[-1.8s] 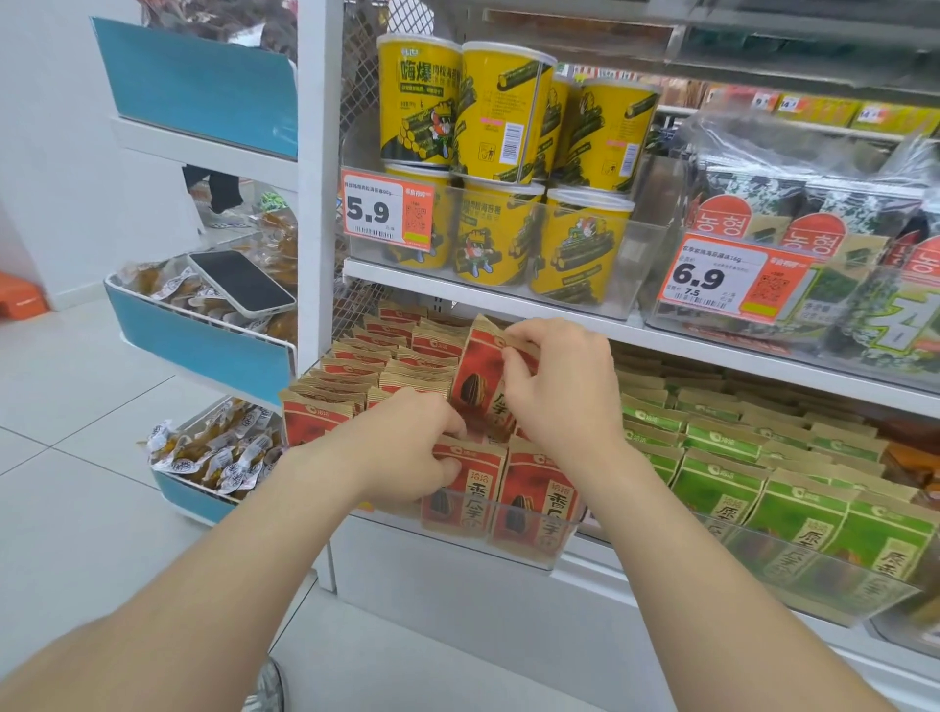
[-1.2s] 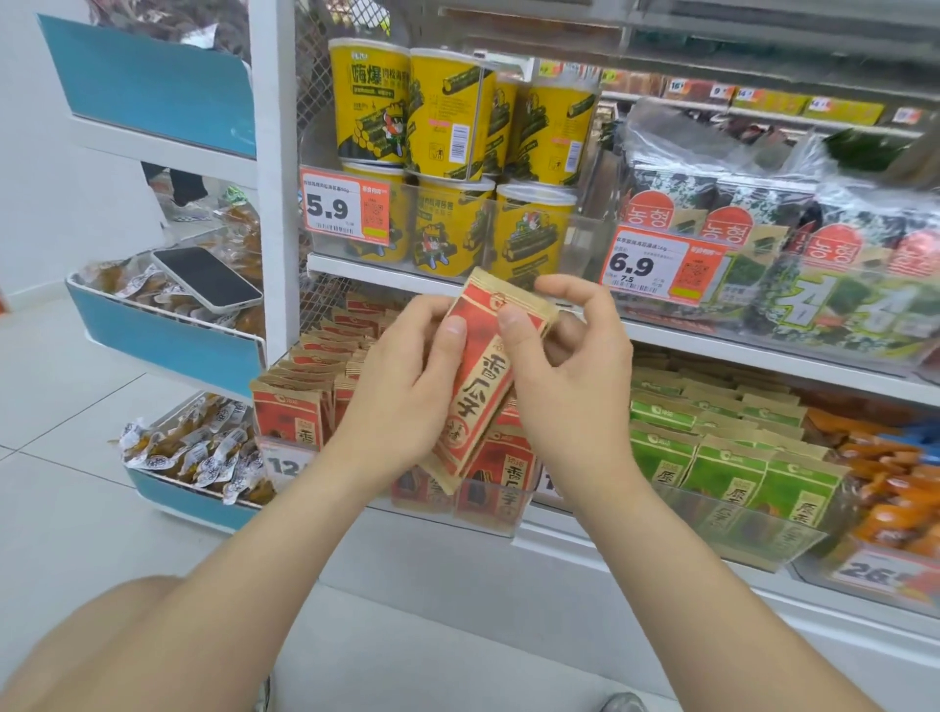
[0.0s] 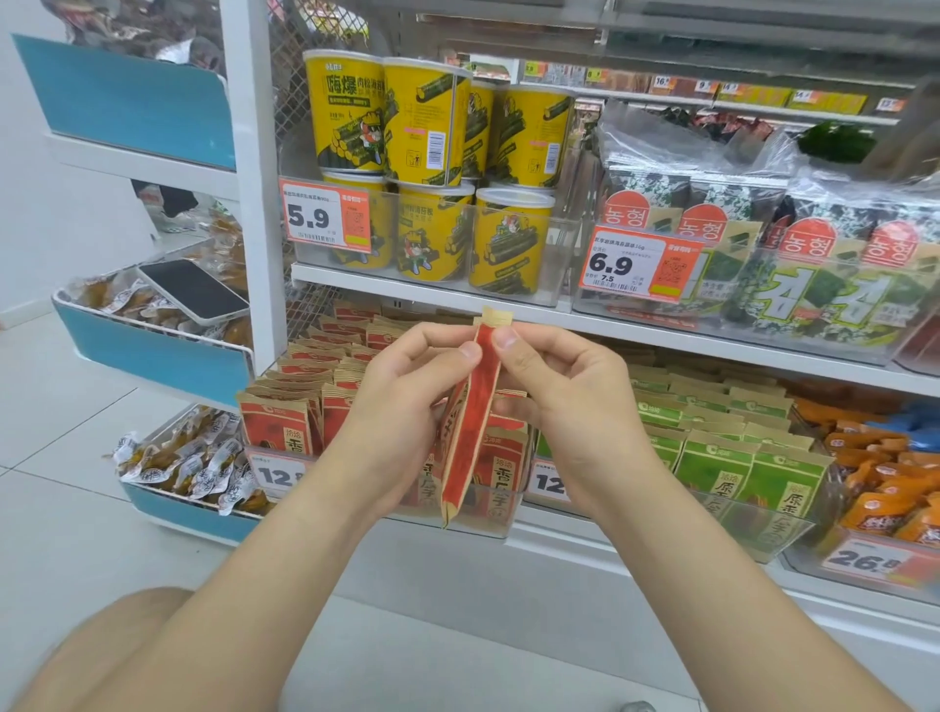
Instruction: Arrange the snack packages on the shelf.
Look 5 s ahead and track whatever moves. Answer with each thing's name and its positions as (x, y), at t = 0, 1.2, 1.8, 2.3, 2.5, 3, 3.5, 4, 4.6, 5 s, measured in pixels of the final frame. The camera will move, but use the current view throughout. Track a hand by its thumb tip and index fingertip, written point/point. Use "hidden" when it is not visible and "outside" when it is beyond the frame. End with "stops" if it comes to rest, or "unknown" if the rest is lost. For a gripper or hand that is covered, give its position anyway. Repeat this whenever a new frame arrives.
red sunflower seed packet: (468, 415) (493, 326) (492, 311) (453, 339) (436, 351) (431, 379) (460, 409) (488, 420) (493, 442) (477, 438)
left hand: (477, 350)/(484, 344) (489, 354)/(490, 348) (466, 368)/(474, 334) (459, 339)/(414, 328) (455, 357)/(430, 324) (393, 322)/(432, 334) (414, 319)/(454, 333) (442, 333)/(479, 339) (472, 361)/(488, 348) (464, 355)/(478, 343)
right hand: (503, 340)/(495, 339) (494, 345)/(492, 381) (497, 342)/(505, 378) (489, 352)/(478, 385) (473, 362)/(471, 418) (459, 441)/(478, 468) (477, 383)/(464, 379) (518, 336)/(501, 367) (488, 345)/(496, 381) (487, 350)/(490, 380)

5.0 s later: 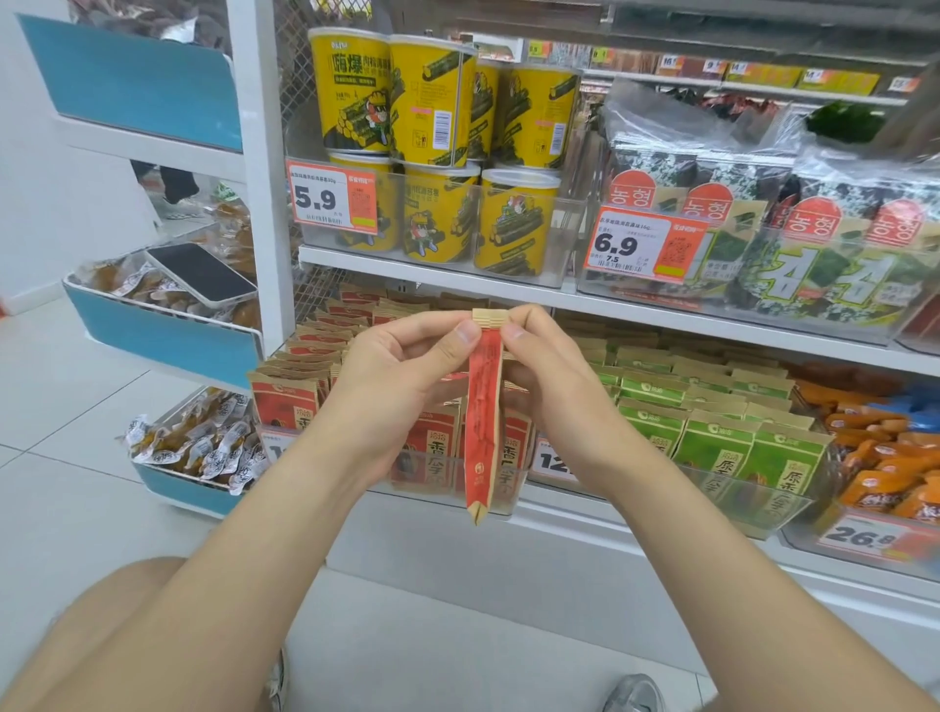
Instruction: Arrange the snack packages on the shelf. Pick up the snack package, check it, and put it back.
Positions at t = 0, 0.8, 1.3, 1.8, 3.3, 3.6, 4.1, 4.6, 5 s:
red sunflower seed packet: (483, 413) (486, 369) (476, 331) (470, 318) (472, 328) (467, 319) (429, 378) hidden hidden
left hand: (470, 331)/(484, 321) (468, 345)/(474, 335) (467, 340)/(466, 314) (472, 363)/(475, 292) (423, 340)/(442, 322) (418, 401)/(418, 383) (400, 403)/(402, 403) (415, 410)/(423, 388) (406, 405)/(414, 404)
right hand: (493, 327)/(496, 356) (490, 334)/(506, 322) (485, 353)/(477, 328) (478, 379)/(475, 304) (480, 329)/(507, 294) (474, 321)/(497, 317) (445, 343)/(438, 350) (460, 332)/(440, 331) (457, 344)/(445, 339)

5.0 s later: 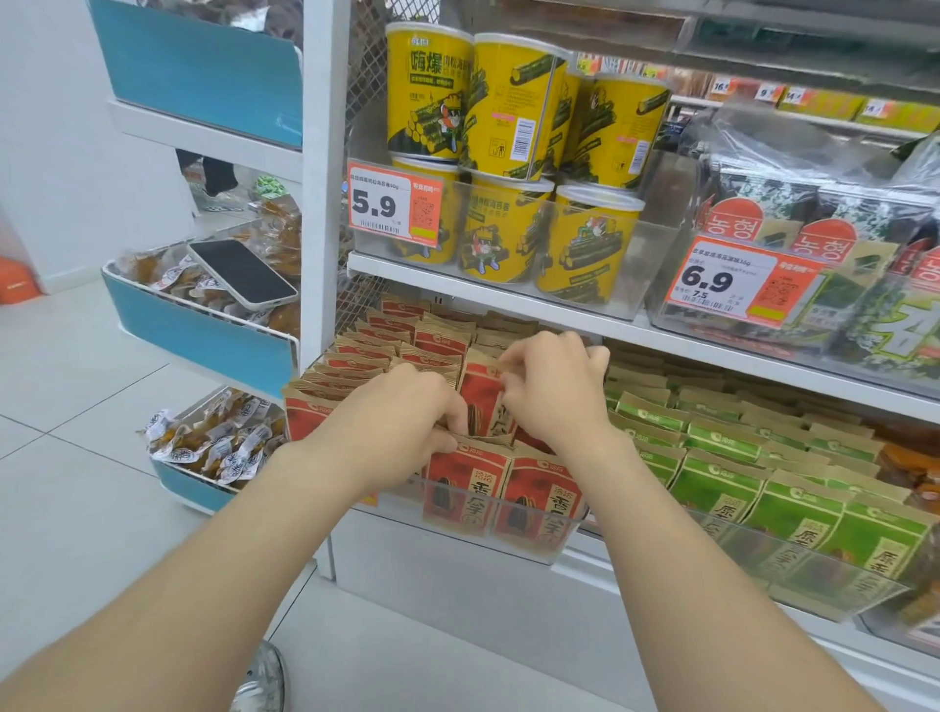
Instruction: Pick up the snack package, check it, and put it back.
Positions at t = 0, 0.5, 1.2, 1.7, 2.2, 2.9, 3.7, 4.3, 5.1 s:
red sunflower seed packet: (486, 398) (569, 349) (563, 436) (546, 455) (521, 428) (531, 389) (563, 343) (526, 345) (528, 348)
left hand: (454, 436)/(462, 435) (476, 429)/(493, 413) (539, 356)/(559, 340) (559, 365)/(571, 392) (549, 349)/(540, 333) (504, 349)/(527, 325) (544, 448)/(541, 323) (507, 363)/(531, 347) (542, 320)/(557, 398)
right hand: (510, 372)/(497, 365) (608, 320)/(601, 303) (626, 346)/(594, 365) (593, 364)/(571, 367) (551, 378)/(539, 380) (586, 374)/(559, 399) (600, 356)/(577, 385) (549, 426)/(552, 363) (531, 419)/(546, 350)

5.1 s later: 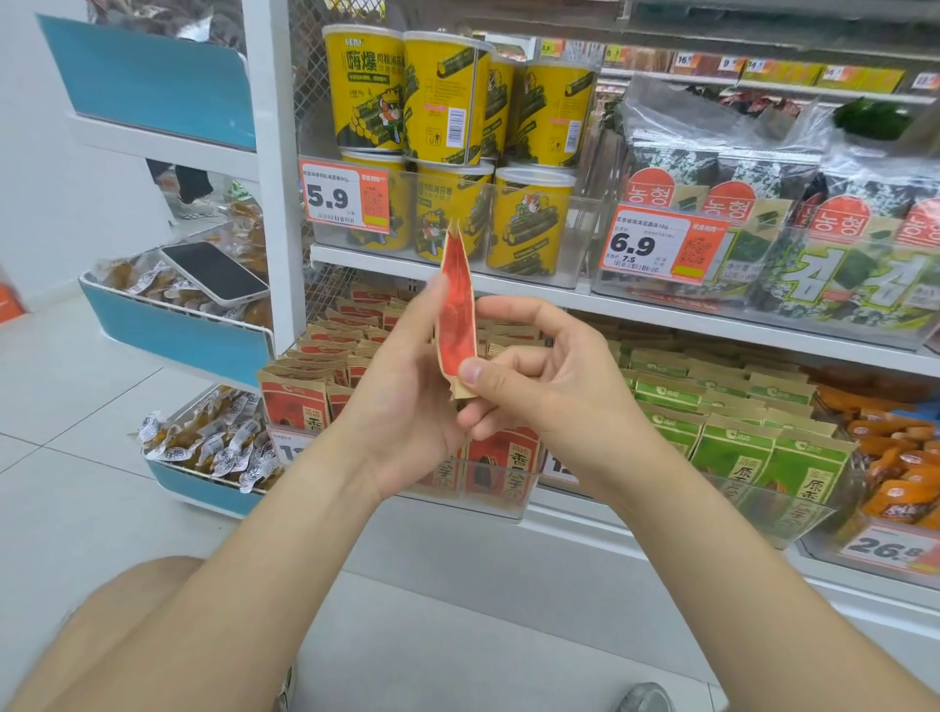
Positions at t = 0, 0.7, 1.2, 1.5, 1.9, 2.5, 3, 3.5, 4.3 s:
red sunflower seed packet: (457, 313) (488, 326) (467, 395) (469, 425) (470, 414) (523, 427) (500, 416) (473, 376) (511, 325)
left hand: (467, 287)/(486, 354) (526, 392)/(493, 331) (453, 327)/(488, 328) (459, 326)/(489, 338) (459, 325)/(491, 333) (493, 354)/(504, 337) (476, 339)/(478, 324) (436, 315)/(437, 301) (463, 355)/(492, 324)
right hand: (462, 373)/(476, 314) (535, 339)/(510, 315) (508, 349)/(496, 357) (512, 333)/(495, 375) (507, 334)/(498, 353) (524, 333)/(521, 313) (494, 323)/(489, 341) (464, 365)/(481, 352) (508, 337)/(509, 342)

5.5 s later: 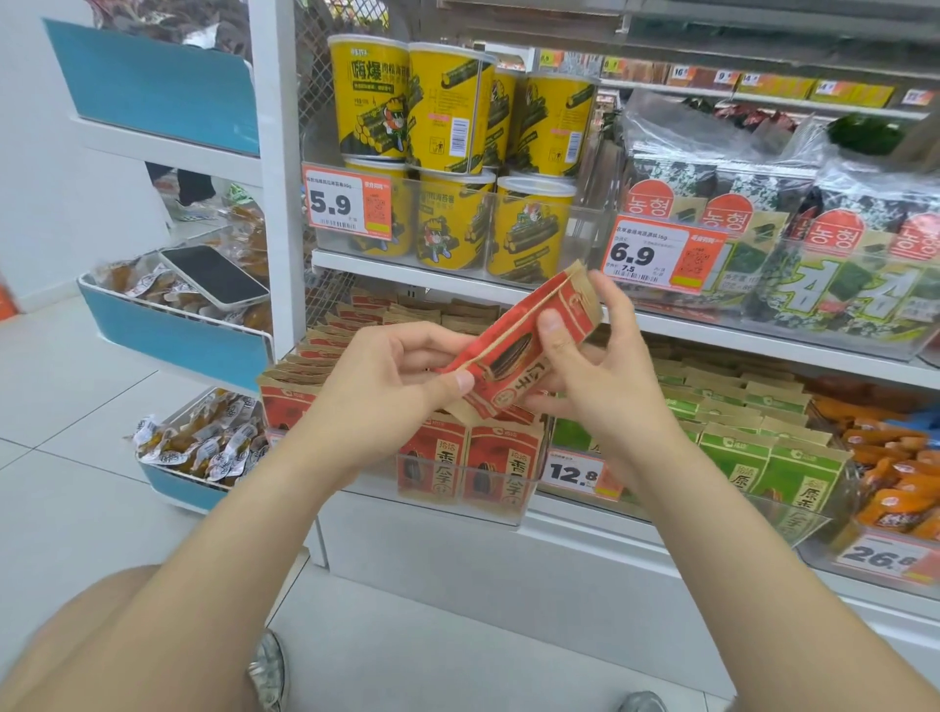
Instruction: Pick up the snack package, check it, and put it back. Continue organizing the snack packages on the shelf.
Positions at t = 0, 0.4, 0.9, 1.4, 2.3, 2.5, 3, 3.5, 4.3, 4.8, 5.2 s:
red sunflower seed packet: (520, 348) (503, 350) (471, 356) (433, 398) hidden hidden hidden hidden hidden hidden hidden
red sunflower seed packet: hidden hidden hidden hidden (442, 380) (445, 371) (498, 318) (503, 371) (495, 411) (479, 403) (488, 401)
left hand: (463, 380)/(477, 355) (429, 351)/(452, 333) (425, 406)/(429, 380) (418, 394)/(422, 392) (431, 410)/(431, 405) (429, 413)/(423, 423) (418, 314)/(428, 328) (467, 309)/(466, 299) (515, 333)/(510, 347) (479, 318)/(493, 338) (485, 320)/(500, 346)
right hand: (541, 313)/(581, 274) (517, 318)/(507, 325) (476, 326)/(473, 337) (450, 379)/(437, 404) (455, 365)/(447, 365) (460, 340)/(450, 340) (533, 289)/(526, 278) (563, 315)/(536, 324) (532, 330)/(510, 334) (503, 357)/(499, 338) (508, 359)/(505, 356)

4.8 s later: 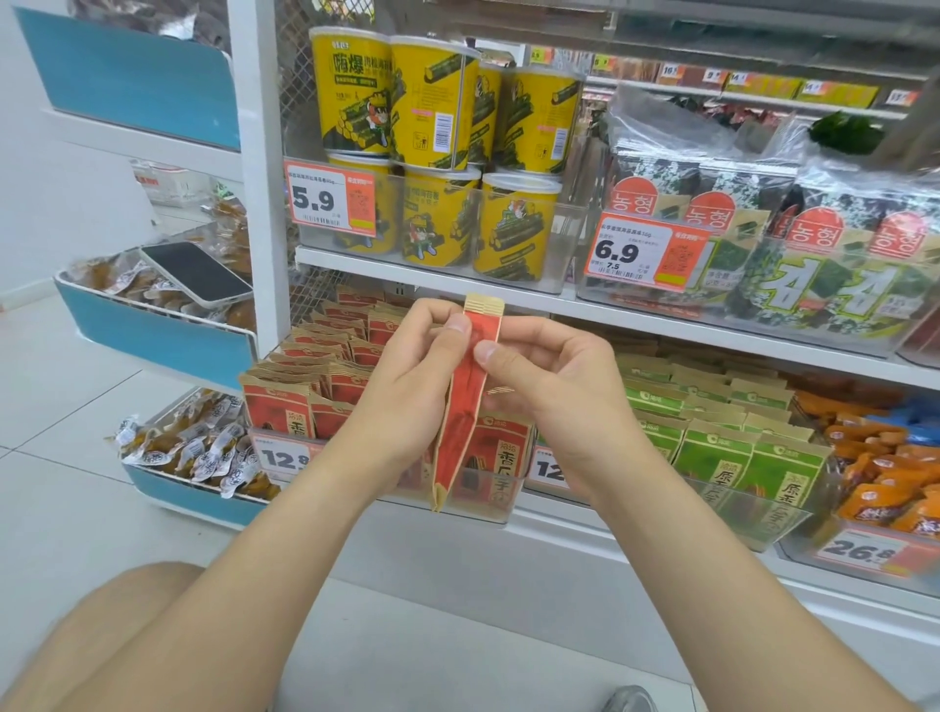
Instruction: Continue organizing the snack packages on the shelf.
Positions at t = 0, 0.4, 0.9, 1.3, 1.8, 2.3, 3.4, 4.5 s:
red sunflower seed packet: (463, 401) (471, 399) (499, 323) (501, 326) (486, 329) (481, 322) (464, 418) (467, 391)
left hand: (461, 316)/(477, 335) (468, 317)/(483, 344) (496, 336)/(499, 306) (491, 364)/(514, 325) (480, 392)/(502, 342) (473, 371)/(488, 327) (475, 362)/(463, 311) (468, 356)/(462, 340)
right hand: (486, 355)/(483, 335) (491, 356)/(489, 354) (506, 337)/(510, 360) (513, 341)/(507, 367) (492, 383)/(490, 395) (485, 386)/(484, 397) (494, 378)/(495, 386) (480, 366)/(470, 340)

